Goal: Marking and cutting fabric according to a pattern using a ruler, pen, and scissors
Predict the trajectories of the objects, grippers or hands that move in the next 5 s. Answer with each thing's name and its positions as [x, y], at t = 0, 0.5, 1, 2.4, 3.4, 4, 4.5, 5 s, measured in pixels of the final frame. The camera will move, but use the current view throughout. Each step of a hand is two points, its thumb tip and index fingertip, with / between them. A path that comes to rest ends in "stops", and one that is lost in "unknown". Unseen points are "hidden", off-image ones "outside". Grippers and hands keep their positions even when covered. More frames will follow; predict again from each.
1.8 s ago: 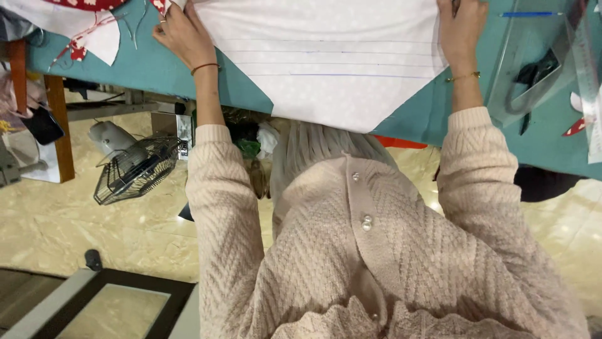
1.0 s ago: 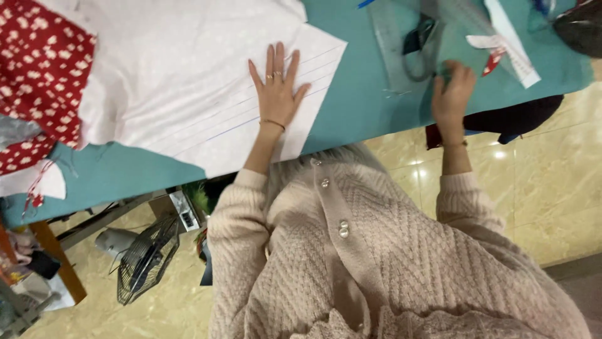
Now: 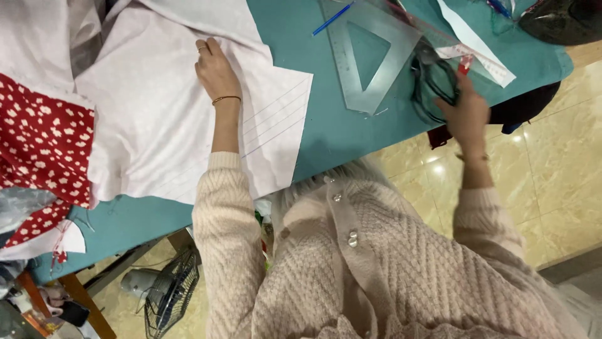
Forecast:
large white fabric with blue lines: [179, 99] [186, 137] [236, 156] [253, 149] [249, 151] [240, 147] [236, 141] [235, 141]
large dark tailor's scissors: [428, 71] [460, 97] [387, 63] [337, 93] [315, 112] [303, 122] [287, 133] [268, 146]
left hand: [211, 53]/[212, 44] [317, 132]/[296, 108] [320, 147]/[302, 128] [325, 137]/[302, 125] [325, 142]/[304, 128] [326, 147]/[305, 132] [327, 150]/[309, 134] [327, 152]/[313, 137]
right hand: [436, 100]/[457, 72] [489, 139]/[493, 107] [417, 77]/[392, 76] [358, 86]/[332, 92] [325, 111]/[311, 110] [312, 122]/[299, 124] [294, 139]/[290, 133] [274, 155]/[279, 142]

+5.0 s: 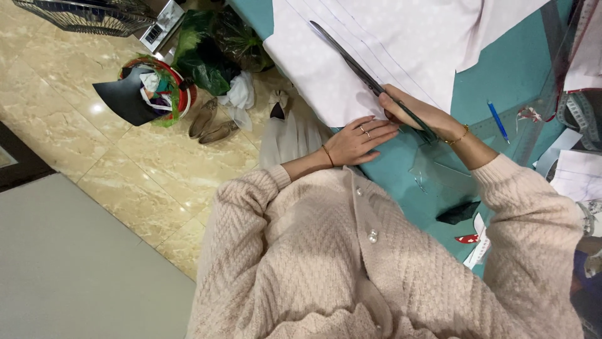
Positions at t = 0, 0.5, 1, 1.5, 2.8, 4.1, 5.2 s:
large white fabric with blue lines: [390, 47] [391, 40] [395, 27] [395, 21] [411, 40] [404, 72] [406, 71]
large dark tailor's scissors: [376, 87] [371, 83] [354, 67] [334, 55] [399, 114] [484, 178] [455, 140]
triangular white fabric offcut: hidden hidden hidden hidden [388, 147] [463, 175] [463, 175]
left hand: [382, 152]/[396, 133] [344, 105]/[346, 91] [315, 82]/[297, 60] [313, 82]/[290, 51] [376, 159]/[375, 156] [410, 112]/[411, 120] [410, 115]/[411, 124]
right hand: [380, 98]/[375, 96] [371, 89]/[375, 104] [351, 69]/[362, 86] [330, 57]/[341, 75] [399, 144]/[403, 124] [497, 190]/[466, 177] [460, 155]/[447, 135]

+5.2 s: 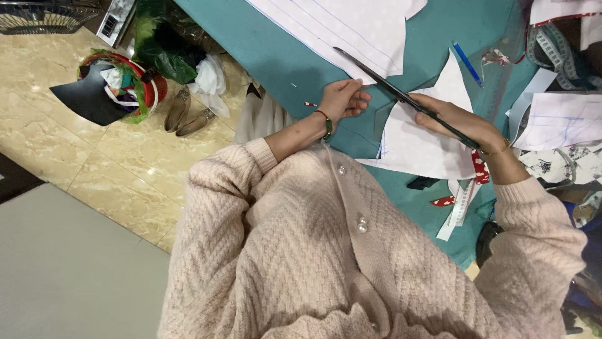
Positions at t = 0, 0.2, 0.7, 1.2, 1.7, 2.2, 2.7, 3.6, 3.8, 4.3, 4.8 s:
large white fabric with blue lines: [353, 28] [355, 26] [353, 22] [360, 4] outside outside outside outside outside outside outside
large dark tailor's scissors: [409, 100] [397, 90] [391, 84] [368, 66] [357, 58] [349, 53] [336, 43] [284, 16] [277, 11] [288, 8] [288, 5]
left hand: [363, 79]/[366, 89] [363, 82]/[368, 85] [366, 84]/[370, 89] [370, 86]/[372, 93] [370, 89]/[373, 94] [372, 89]/[376, 95] [374, 91]/[378, 97] [373, 96]/[378, 105] [374, 96]/[378, 105] [380, 98]/[383, 105] [383, 99]/[387, 106]
right hand: [415, 116]/[402, 96] [400, 103]/[389, 85] [391, 98]/[386, 81] [366, 72]/[362, 73] [361, 67]/[364, 80] [347, 62]/[350, 65] [339, 55]/[344, 59] [284, 31]/[312, 42] [277, 23]/[304, 37] [278, 14]/[298, 31] [276, 5]/[297, 25]

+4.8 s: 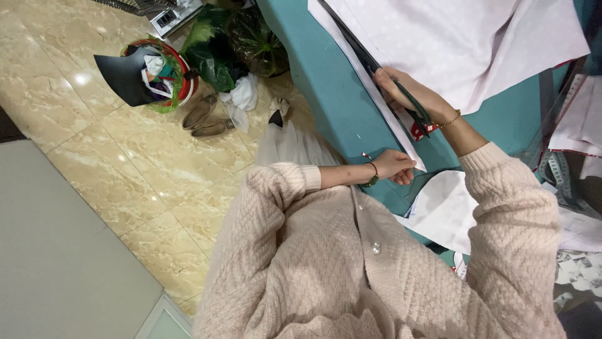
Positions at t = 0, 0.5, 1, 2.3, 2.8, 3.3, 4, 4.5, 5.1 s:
large white fabric with blue lines: [461, 45] [452, 42] [456, 47] [441, 79] hidden hidden [405, 83] stops
large dark tailor's scissors: [378, 70] [364, 59] [366, 65] [539, 238] [515, 211] [454, 205] [454, 190] [445, 178] [451, 195]
narrow white and red fabric strip: hidden hidden hidden [493, 208] [467, 193] stops
left hand: [416, 163]/[417, 169] [415, 162]/[415, 170] [414, 161]/[413, 170] [428, 146]/[431, 141] unknown
right hand: [374, 68]/[374, 85] [359, 65]/[374, 80] [362, 73]/[374, 88] [521, 237]/[543, 236] [493, 219]/[505, 218] [450, 221]/[446, 213] [463, 205]/[444, 183] [451, 190]/[432, 174] [455, 211]/[445, 186]

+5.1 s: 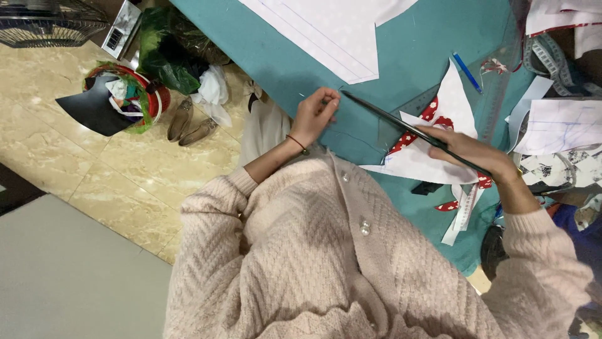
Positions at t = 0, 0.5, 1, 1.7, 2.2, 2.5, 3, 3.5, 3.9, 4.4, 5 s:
large white fabric with blue lines: [334, 28] [330, 26] [332, 29] [338, 28] [343, 24] [343, 22] [346, 16] [355, 3] outside outside outside
large dark tailor's scissors: [421, 135] [422, 128] [411, 113] [394, 97] [378, 91] [370, 87] [355, 76] [332, 57] [317, 53] [302, 43] [280, 29]
left hand: [336, 100]/[340, 98] [355, 116]/[353, 84] [353, 114]/[352, 83] [354, 116]/[355, 86] [353, 120]/[354, 88] [354, 121]/[354, 93] stops
right hand: [427, 151]/[415, 126] [433, 141]/[413, 124] [419, 128]/[404, 108] [398, 113]/[389, 100] [383, 97]/[374, 106] [373, 91]/[368, 104] [357, 78]/[366, 93] [330, 65]/[346, 80] [312, 62]/[334, 69] [295, 52]/[319, 62] [275, 37]/[297, 48]

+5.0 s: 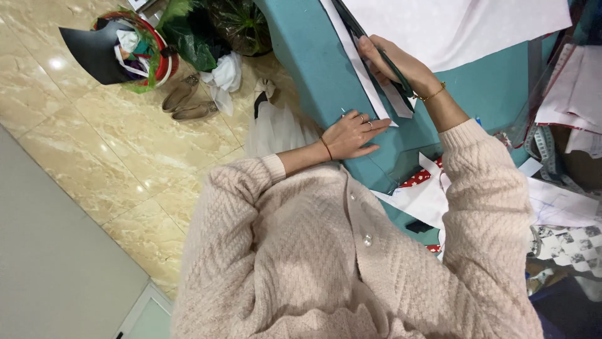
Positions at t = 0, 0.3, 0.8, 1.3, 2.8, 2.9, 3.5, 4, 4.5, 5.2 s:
large white fabric with blue lines: [447, 30] [442, 30] [415, 37] outside outside outside outside outside stops
large dark tailor's scissors: [365, 40] [367, 48] [431, 88] [409, 75] [374, 50] [375, 53] [368, 50] [348, 31] [345, 27] [328, 1]
left hand: [380, 147]/[389, 123] [379, 146]/[389, 122] [368, 105]/[376, 93] outside [315, 20]/[312, 14] [319, 25]/[310, 7] [312, 4]/[309, 2] [313, 1]/outside outside outside/[309, 1]
right hand: [360, 44]/[370, 62] [365, 60]/[369, 66] [412, 103]/[429, 96] [391, 91]/[409, 83] [380, 47]/[362, 69] [381, 51]/[366, 76] [371, 50]/[357, 58] [347, 35]/[342, 40] [342, 27]/[340, 40] outside/[328, 28]

